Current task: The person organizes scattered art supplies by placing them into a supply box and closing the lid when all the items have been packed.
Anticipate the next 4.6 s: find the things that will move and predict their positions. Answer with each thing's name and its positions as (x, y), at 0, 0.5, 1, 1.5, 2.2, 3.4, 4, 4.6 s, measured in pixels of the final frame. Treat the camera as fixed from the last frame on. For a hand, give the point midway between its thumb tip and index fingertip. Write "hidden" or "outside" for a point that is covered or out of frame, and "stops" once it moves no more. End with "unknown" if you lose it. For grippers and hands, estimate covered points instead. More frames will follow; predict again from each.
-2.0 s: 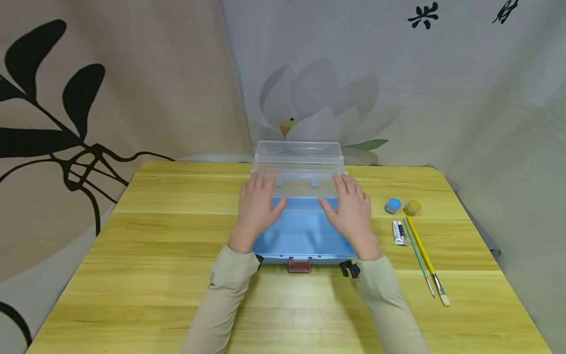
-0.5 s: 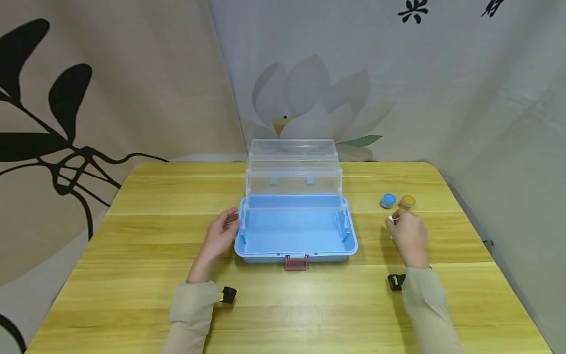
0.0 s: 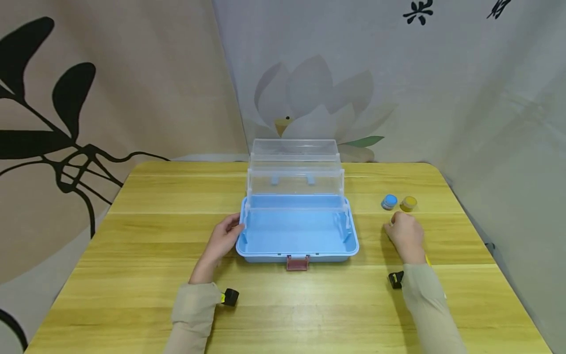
white paint tube: (392, 227) (392, 225) (391, 224) (388, 222) (372, 202) (291, 193) (278, 198) (275, 202)
right hand: (386, 227) (391, 227) (389, 227) (386, 229) (370, 204) (287, 195) (273, 199) (270, 203)

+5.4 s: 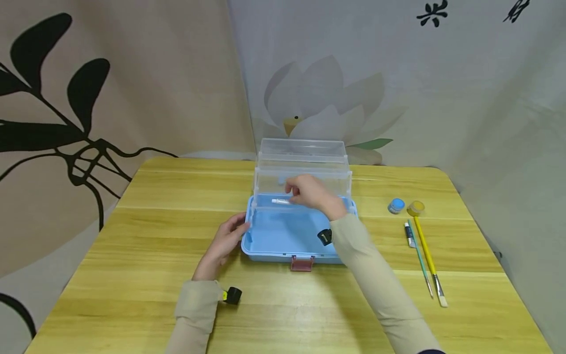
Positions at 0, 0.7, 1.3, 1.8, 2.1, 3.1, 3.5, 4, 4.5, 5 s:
dark blue paint tube: (409, 234) (409, 234) (409, 234) (409, 234) (409, 234) (409, 234) (412, 238) (408, 236) (404, 228) (389, 209)
right hand: (283, 197) (310, 196) (335, 195) (358, 197) (369, 200) (400, 222) (406, 227) (400, 230) (396, 226) (379, 206)

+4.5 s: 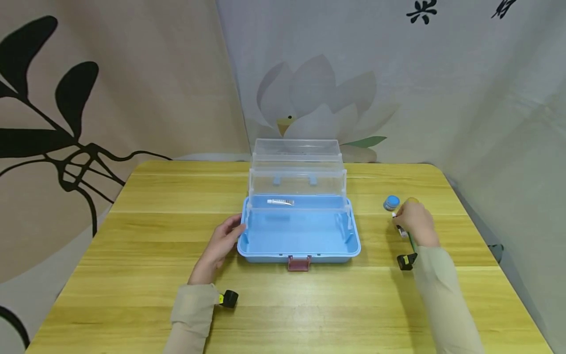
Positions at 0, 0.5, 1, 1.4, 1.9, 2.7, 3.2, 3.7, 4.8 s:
dark blue paint tube: (399, 225) (384, 207) (351, 192) (328, 189) (322, 195) (321, 198) (324, 200) stops
right hand: (392, 223) (374, 204) (343, 190) (321, 191) (314, 196) (314, 199) (314, 197) (331, 191) (378, 202)

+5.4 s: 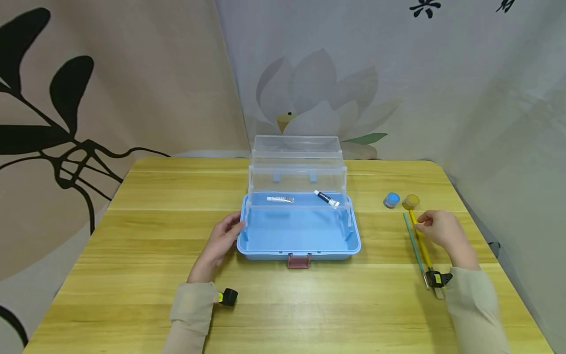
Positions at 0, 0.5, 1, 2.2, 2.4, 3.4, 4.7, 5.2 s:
yellow paintbrush: (425, 255) (425, 255) (426, 254) (429, 239) (427, 235) (385, 184) (299, 159) (298, 160)
right hand: (411, 225) (416, 240) (416, 244) (417, 232) (414, 228) (372, 185) (292, 159) (288, 159)

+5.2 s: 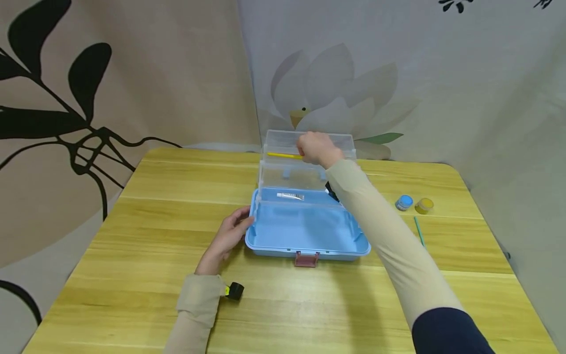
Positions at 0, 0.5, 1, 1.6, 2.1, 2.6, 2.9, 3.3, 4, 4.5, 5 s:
thin green paintbrush: (420, 234) (420, 234) (420, 234) (420, 234) (420, 234) (420, 234) (420, 234) (435, 258) (426, 233) (411, 205) (370, 169)
right hand: (300, 156) (301, 152) (300, 154) (330, 154) (367, 175) (404, 214) (416, 239) (421, 250) (414, 231) (401, 208) (365, 173)

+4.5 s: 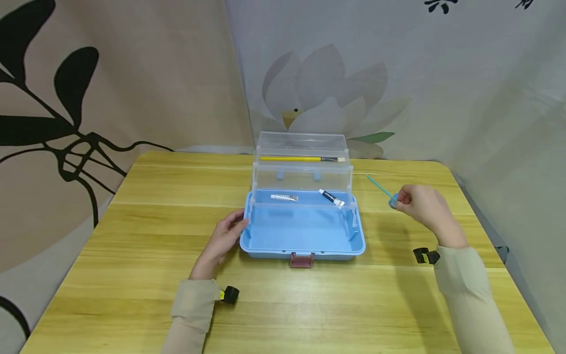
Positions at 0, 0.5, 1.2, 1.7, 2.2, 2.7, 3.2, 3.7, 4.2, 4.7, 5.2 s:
thin green paintbrush: (401, 204) (360, 169) (310, 158) (303, 162) stops
right hand: (393, 206) (357, 173) (311, 155) (303, 158) (300, 163) (323, 154) (372, 160) (409, 178) (415, 196) (413, 203) (412, 203)

